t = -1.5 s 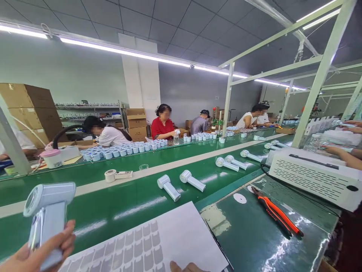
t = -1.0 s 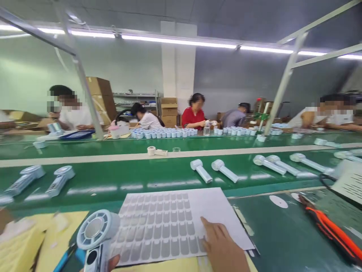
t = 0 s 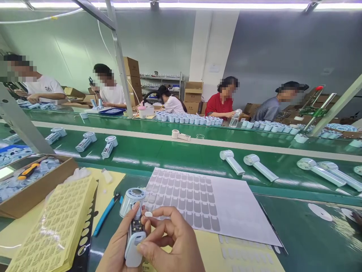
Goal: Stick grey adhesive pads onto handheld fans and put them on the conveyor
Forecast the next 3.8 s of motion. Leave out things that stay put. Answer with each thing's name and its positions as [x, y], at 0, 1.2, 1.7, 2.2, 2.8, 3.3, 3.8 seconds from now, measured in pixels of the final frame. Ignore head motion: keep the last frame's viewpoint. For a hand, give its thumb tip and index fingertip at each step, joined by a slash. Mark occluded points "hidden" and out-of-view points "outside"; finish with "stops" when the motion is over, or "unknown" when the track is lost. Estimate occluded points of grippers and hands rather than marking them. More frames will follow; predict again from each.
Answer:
light blue handheld fan: [134, 225] [135, 222] [119, 234] [127, 236] [130, 235] stops
left hand: [141, 211]/[138, 204] [144, 210]/[141, 211] [132, 231]/[134, 222] [141, 233]/[143, 222] [146, 231]/[145, 220] stops
right hand: [140, 251]/[147, 220] [124, 267]/[151, 201] [155, 256]/[153, 255] [156, 258]/[156, 258] [157, 254]/[157, 254] [155, 259]/[157, 257] [152, 263]/[153, 261]

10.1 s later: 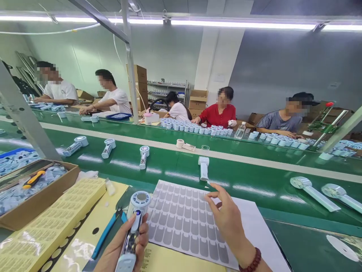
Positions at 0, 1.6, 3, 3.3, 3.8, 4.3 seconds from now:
light blue handheld fan: [134, 229] hidden [128, 264] [131, 262] [144, 253] [154, 248]
right hand: [207, 197]/[208, 187] [140, 264]/[159, 204] outside outside outside outside

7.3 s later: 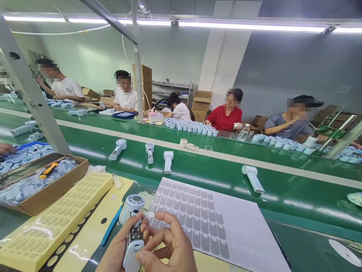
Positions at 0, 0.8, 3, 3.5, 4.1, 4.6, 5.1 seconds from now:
light blue handheld fan: [134, 230] [134, 232] hidden [149, 238] [157, 230] [159, 188] [160, 158]
right hand: [140, 261]/[152, 219] [143, 260]/[152, 223] [164, 242]/[165, 246] [156, 268]/[160, 265] [162, 256]/[165, 252] [213, 213]/[211, 199] [230, 226]/[216, 206]

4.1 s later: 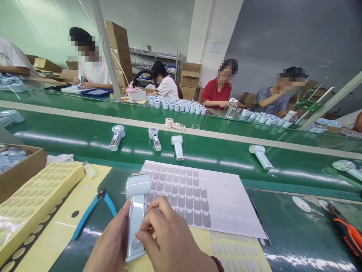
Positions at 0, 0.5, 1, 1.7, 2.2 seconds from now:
light blue handheld fan: [137, 215] [137, 174] [141, 140] [148, 141] [148, 141]
light blue handheld fan: [154, 138] [154, 138] [154, 138] [163, 150] [127, 205]
left hand: [132, 202]/[139, 195] [146, 179]/[144, 169] [149, 136]/[146, 134] [168, 155]/[169, 153] [130, 201]/[135, 197]
right hand: [141, 240]/[142, 238] [196, 190]/[194, 177] [212, 198]/[200, 182] [209, 194]/[205, 175] [175, 216]/[180, 188]

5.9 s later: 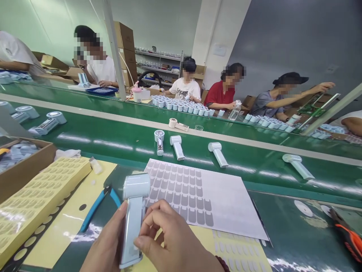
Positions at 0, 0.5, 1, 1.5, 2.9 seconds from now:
light blue handheld fan: [134, 218] [144, 210] [150, 172] [153, 136] [156, 140]
light blue handheld fan: [159, 141] [159, 141] [159, 141] [159, 141] [125, 214]
left hand: [132, 201]/[139, 202] [139, 197]/[144, 195] [152, 178]/[152, 173] [155, 134]/[150, 131] [133, 200]/[134, 201]
right hand: [138, 247]/[142, 248] [144, 238]/[146, 238] [209, 191]/[205, 178] [212, 205]/[205, 190] [131, 250]/[143, 212]

